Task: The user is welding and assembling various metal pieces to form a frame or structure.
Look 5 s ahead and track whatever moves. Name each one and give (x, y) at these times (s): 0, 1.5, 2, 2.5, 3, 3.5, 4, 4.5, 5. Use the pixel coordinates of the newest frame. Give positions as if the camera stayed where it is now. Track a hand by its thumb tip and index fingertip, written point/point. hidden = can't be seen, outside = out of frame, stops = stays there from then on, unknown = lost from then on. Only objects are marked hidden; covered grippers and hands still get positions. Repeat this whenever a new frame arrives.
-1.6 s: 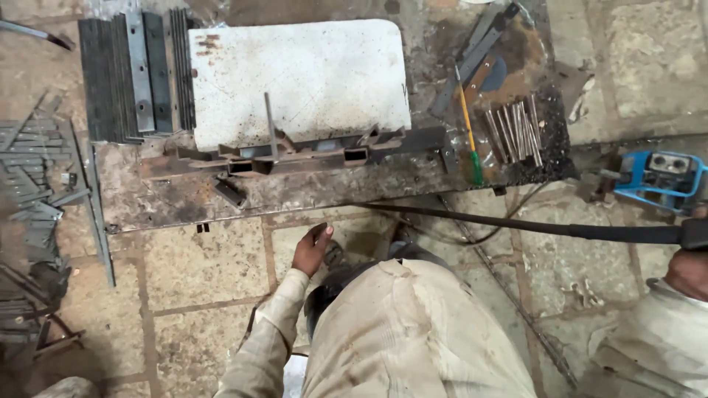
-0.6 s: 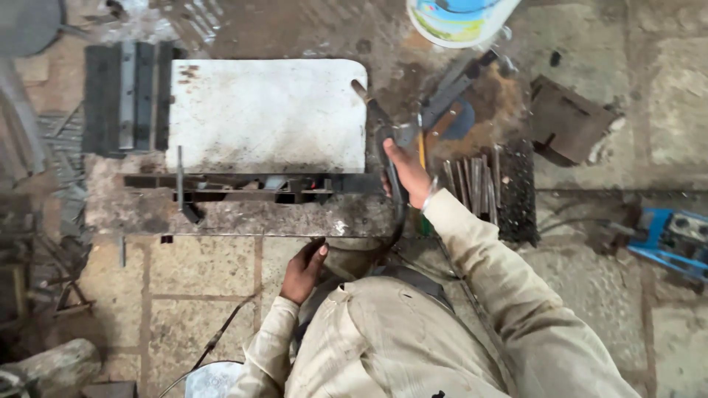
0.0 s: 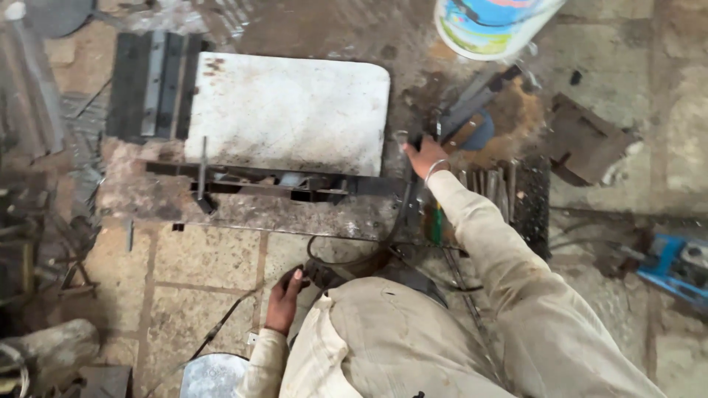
black MIG welding torch: (418, 130) (411, 158) (433, 153) (436, 194) (347, 248) (38, 185) (156, 109) (111, 113) (111, 113)
short steel pin and sleeve piece: (297, 276) (368, 253) (270, 282) (131, 283) (40, 167) outside outside (27, 126) (144, 155)
left hand: (298, 273)/(301, 267) (374, 266)/(367, 245) (275, 279)/(279, 289) (117, 274)/(142, 273) (11, 155)/(50, 160) outside/(3, 193) outside/(1, 167) (16, 129)/(43, 128) (140, 160)/(158, 153)
right hand: (404, 144)/(421, 139) (371, 252)/(379, 239) (431, 167)/(456, 167) (438, 175)/(449, 170) (380, 240)/(373, 229) (48, 183)/(98, 160) (157, 121)/(189, 117) (128, 197)/(160, 184) (179, 223)/(197, 219)

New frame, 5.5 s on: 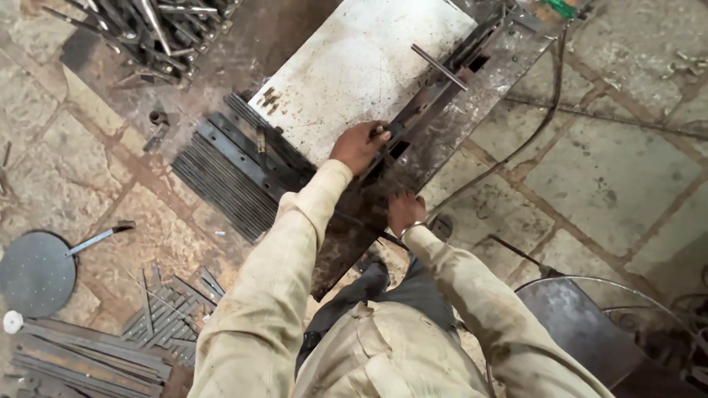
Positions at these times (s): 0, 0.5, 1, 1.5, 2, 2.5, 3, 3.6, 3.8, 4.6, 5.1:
black MIG welding torch: (281, 175) (281, 175) (281, 175) (281, 175) (281, 175) (281, 175) (249, 142) (342, 257) (370, 265) (379, 277) (377, 289)
short steel pin and sleeve piece: (378, 132) (390, 131) (391, 136) (387, 139) (386, 139) (386, 143) hidden hidden hidden (377, 157) (377, 153)
small dark flat steel bracket: (389, 197) (448, 232) (427, 214) (435, 170) (399, 139) (392, 139) (404, 142) stops
left hand: (388, 133)/(385, 123) (401, 145)/(388, 141) (396, 152)/(387, 143) (388, 153)/(388, 141) (383, 149)/(388, 138) (380, 147)/(390, 144) (385, 153)/(386, 133) (386, 150)/(385, 130) (383, 151)/(385, 131) (369, 156)/(379, 157) (370, 161)/(371, 167)
right hand: (386, 212)/(392, 198) (444, 242)/(443, 227) (427, 227)/(425, 197) (417, 169)/(437, 160) (380, 132)/(405, 128) (373, 143)/(398, 131) (281, 195)/(286, 179) (336, 285)/(358, 264) (359, 287)/(376, 274) (368, 301)/(382, 291) (365, 311)/(380, 302)

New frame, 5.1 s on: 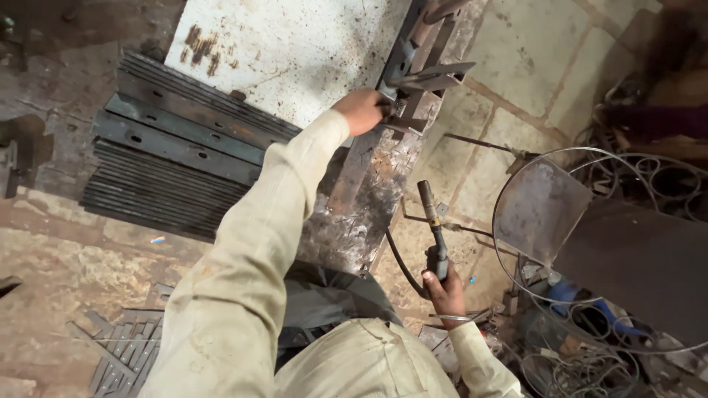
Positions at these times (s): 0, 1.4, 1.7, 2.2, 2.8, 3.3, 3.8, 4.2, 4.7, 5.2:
black MIG welding torch: (438, 250) (404, 179) (403, 175) (400, 175) (402, 174) (408, 176) (429, 248) (445, 269) (278, 174) (304, 129)
short steel pin and sleeve piece: (388, 97) hidden hidden hidden hidden hidden hidden (392, 75) stops
small dark flat steel bracket: (433, 76) (443, 70) (446, 70) (445, 72) (444, 72) (445, 75) (436, 80) (428, 73) stops
left hand: (385, 111)/(382, 116) (428, 94)/(413, 63) (431, 93)/(416, 68) (428, 95)/(414, 69) (427, 98)/(414, 73) (426, 95)/(413, 72) (425, 102)/(409, 71) (375, 182)/(368, 174) (237, 144)/(252, 181) (327, 57)/(297, 91)
right hand: (426, 272)/(432, 256) (411, 175)/(408, 177) (408, 170)/(408, 177) (405, 171)/(406, 181) (405, 171)/(405, 181) (410, 182)/(407, 182) (429, 274)/(423, 260) (451, 324)/(448, 299) (241, 226)/(283, 180) (270, 88)/(303, 95)

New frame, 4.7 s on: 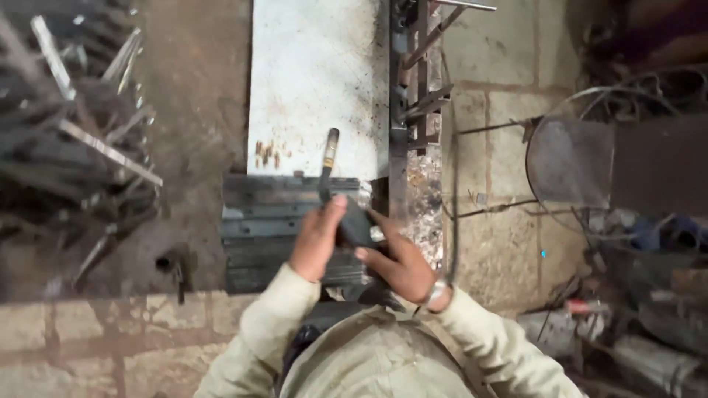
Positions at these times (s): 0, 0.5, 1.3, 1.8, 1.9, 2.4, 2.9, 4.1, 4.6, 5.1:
black MIG welding torch: (350, 219) (352, 150) (357, 145) (356, 145) (355, 145) (356, 146) (355, 147) (362, 152) (366, 159) (385, 169)
left hand: (341, 200)/(352, 223) (361, 123)/(346, 154) (370, 122)/(351, 144) (369, 120)/(355, 138) (370, 120)/(358, 136) (372, 121)/(351, 142) (367, 121)/(350, 146) (373, 124)/(356, 150) (375, 131)/(361, 154) (388, 143)/(378, 165)
right hand: (361, 254)/(372, 214) (337, 159)/(355, 154) (347, 148)/(360, 152) (348, 145)/(359, 150) (349, 146)/(358, 150) (349, 148)/(359, 150) (344, 155)/(359, 153) (355, 161)/(365, 162) (362, 166)/(371, 165) (389, 183)/(390, 175)

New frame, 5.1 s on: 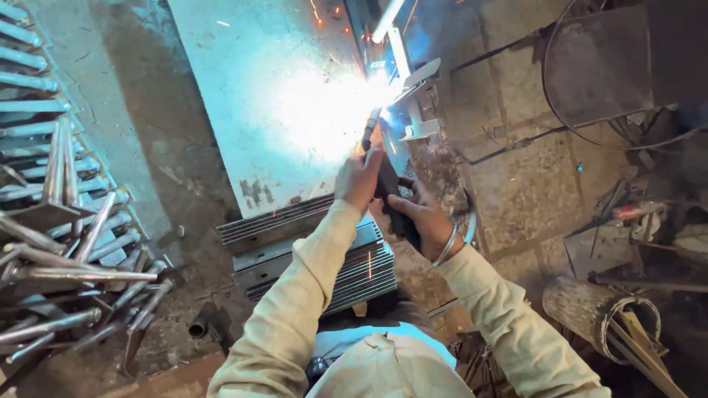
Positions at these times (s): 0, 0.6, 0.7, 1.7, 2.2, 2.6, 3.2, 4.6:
black MIG welding torch: (385, 177) (403, 180) (404, 179) (416, 179) (418, 179) stops
left hand: (380, 146)/(376, 168) (395, 152)/(392, 172) (397, 152)/(392, 174) (410, 155)/(404, 181) (414, 154)/(409, 183) (416, 153)/(413, 183) (419, 154)/(415, 185) (409, 171)/(417, 153)
right hand: (393, 199)/(393, 181) (418, 200)/(409, 183) (420, 200)/(412, 183) (439, 199)/(423, 181) (441, 199)/(425, 181) stops

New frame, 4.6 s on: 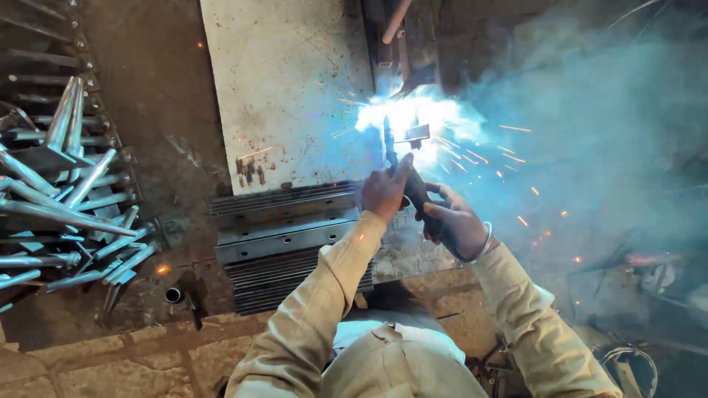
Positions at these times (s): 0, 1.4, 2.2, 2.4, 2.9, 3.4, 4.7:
black MIG welding torch: (413, 186) (471, 193) (455, 169) (454, 163) (458, 161) (456, 162) (453, 167)
left hand: (402, 173)/(412, 156) (446, 215)/(434, 201) (460, 197)/(438, 167) (471, 192)/(444, 161) (480, 185)/(445, 163) (479, 187)/(448, 161) (472, 193)/(445, 167)
right hand: (429, 205)/(421, 186) (481, 203)/(471, 204) (465, 169)/(459, 178) (463, 167)/(457, 179) (461, 158)/(457, 173) (461, 161)/(455, 171) (455, 168)/(455, 177)

